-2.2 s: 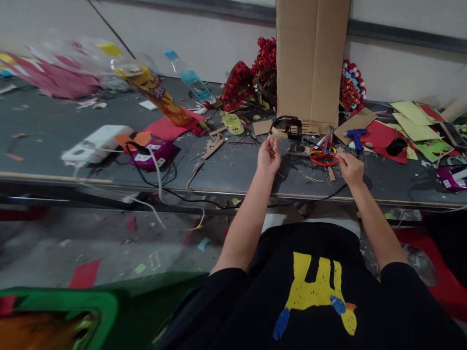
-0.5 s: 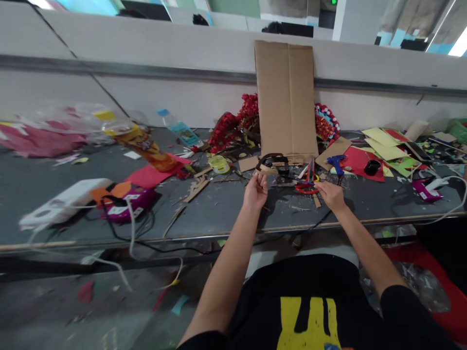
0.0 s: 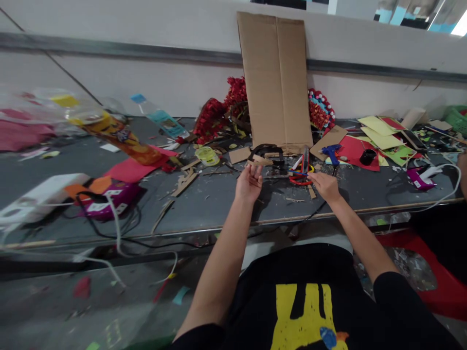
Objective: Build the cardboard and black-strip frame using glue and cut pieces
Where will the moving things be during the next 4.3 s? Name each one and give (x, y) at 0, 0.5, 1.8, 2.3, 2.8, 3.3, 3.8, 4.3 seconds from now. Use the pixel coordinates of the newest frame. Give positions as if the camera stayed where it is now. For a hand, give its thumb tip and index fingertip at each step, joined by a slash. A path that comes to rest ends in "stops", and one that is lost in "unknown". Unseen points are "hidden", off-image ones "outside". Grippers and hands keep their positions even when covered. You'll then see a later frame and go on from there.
right hand: (309, 179)/(306, 176) (310, 177)/(309, 174) (313, 174)/(312, 173) stops

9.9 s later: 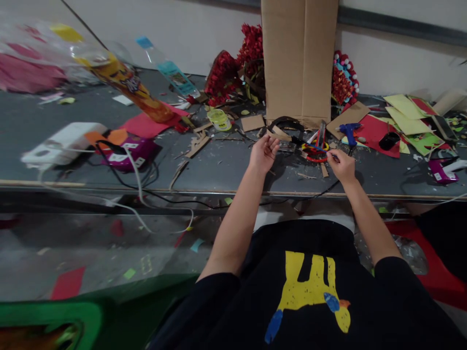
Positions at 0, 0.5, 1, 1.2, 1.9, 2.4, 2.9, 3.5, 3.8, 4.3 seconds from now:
cardboard and black-strip frame: (286, 130) (281, 128) (278, 124) (280, 125) (283, 126) (285, 127) (286, 128) (284, 127) (276, 123) (270, 116)
thin blue brush with black tip: (316, 148) (316, 146) (318, 146) (316, 145) (316, 145) (318, 144) (317, 148) (317, 145) (329, 136) (330, 136)
left hand: (266, 136)/(270, 133) (263, 136)/(264, 134) (260, 136)/(261, 132) (261, 135)/(263, 133) (264, 134)/(268, 133) (267, 135)/(270, 133) (266, 136)/(269, 135) (265, 136)/(267, 133) (261, 132)/(262, 131) (270, 138)/(270, 135)
right hand: (328, 154)/(327, 155) (329, 154)/(328, 155) (333, 152)/(331, 153) (332, 153)/(330, 154) (332, 152)/(330, 153) (333, 152)/(331, 153) (330, 153)/(329, 154) (333, 152)/(332, 153) (342, 148)/(339, 150) (343, 148)/(341, 150)

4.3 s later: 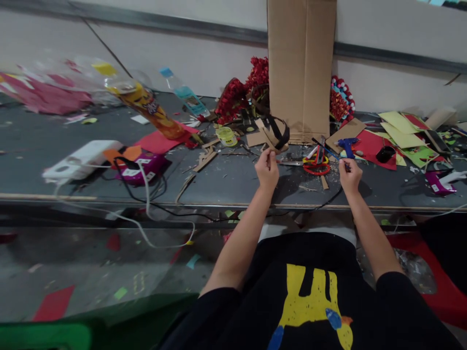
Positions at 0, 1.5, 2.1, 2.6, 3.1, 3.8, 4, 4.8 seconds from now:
cardboard and black-strip frame: (274, 133) (289, 146) (283, 170) (287, 170) (288, 171) (290, 162) stops
thin blue brush with black tip: (329, 150) (334, 149) (335, 150) (333, 149) (333, 148) (323, 162) stops
left hand: (273, 153)/(273, 150) (268, 135)/(267, 139) (282, 156)/(287, 153) (289, 156)/(292, 155) (296, 164)/(298, 164) (287, 155)/(291, 157) (287, 154)/(290, 155) (285, 155)/(287, 156)
right hand: (341, 161)/(340, 163) (345, 160)/(343, 162) (346, 160)/(343, 161) (345, 160)/(342, 162) (345, 160)/(343, 161) (333, 165)/(332, 169) (332, 166)/(331, 169) (328, 166)/(328, 168)

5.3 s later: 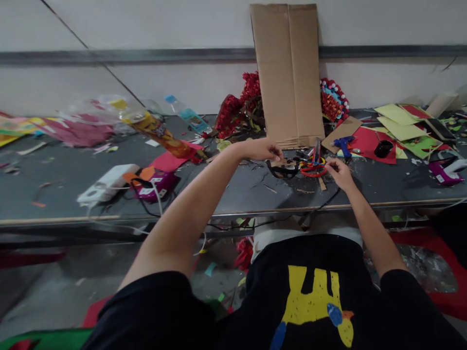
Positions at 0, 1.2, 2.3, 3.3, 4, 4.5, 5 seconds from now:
cardboard and black-strip frame: (282, 167) (280, 168) (278, 163) (287, 160) (283, 159) (290, 160) (290, 160)
thin blue brush with black tip: (314, 163) (309, 165) (312, 164) (317, 158) (317, 159) (319, 155) (320, 156)
left hand: (277, 160)/(280, 161) (276, 160)/(280, 161) (273, 156)/(279, 159) (283, 153)/(287, 153) (279, 152)/(283, 152) (285, 151)/(290, 151) (283, 150)/(287, 150)

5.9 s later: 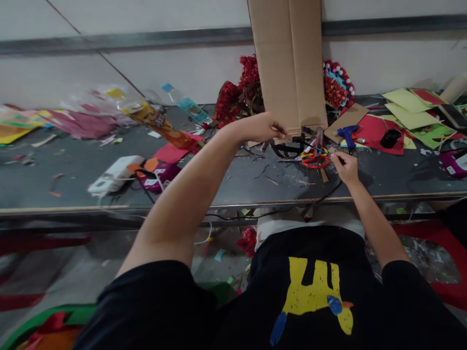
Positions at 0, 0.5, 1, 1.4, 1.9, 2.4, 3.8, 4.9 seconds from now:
cardboard and black-strip frame: (289, 146) (284, 146) (284, 147) (287, 149) (286, 151) (286, 152) (287, 155) (282, 156)
left hand: (281, 137)/(286, 137) (279, 137)/(285, 138) (279, 138)/(284, 140) (282, 140)/(288, 142) (281, 140)/(287, 142) (280, 143)/(284, 141) (280, 146)/(288, 148) (275, 147)/(282, 150)

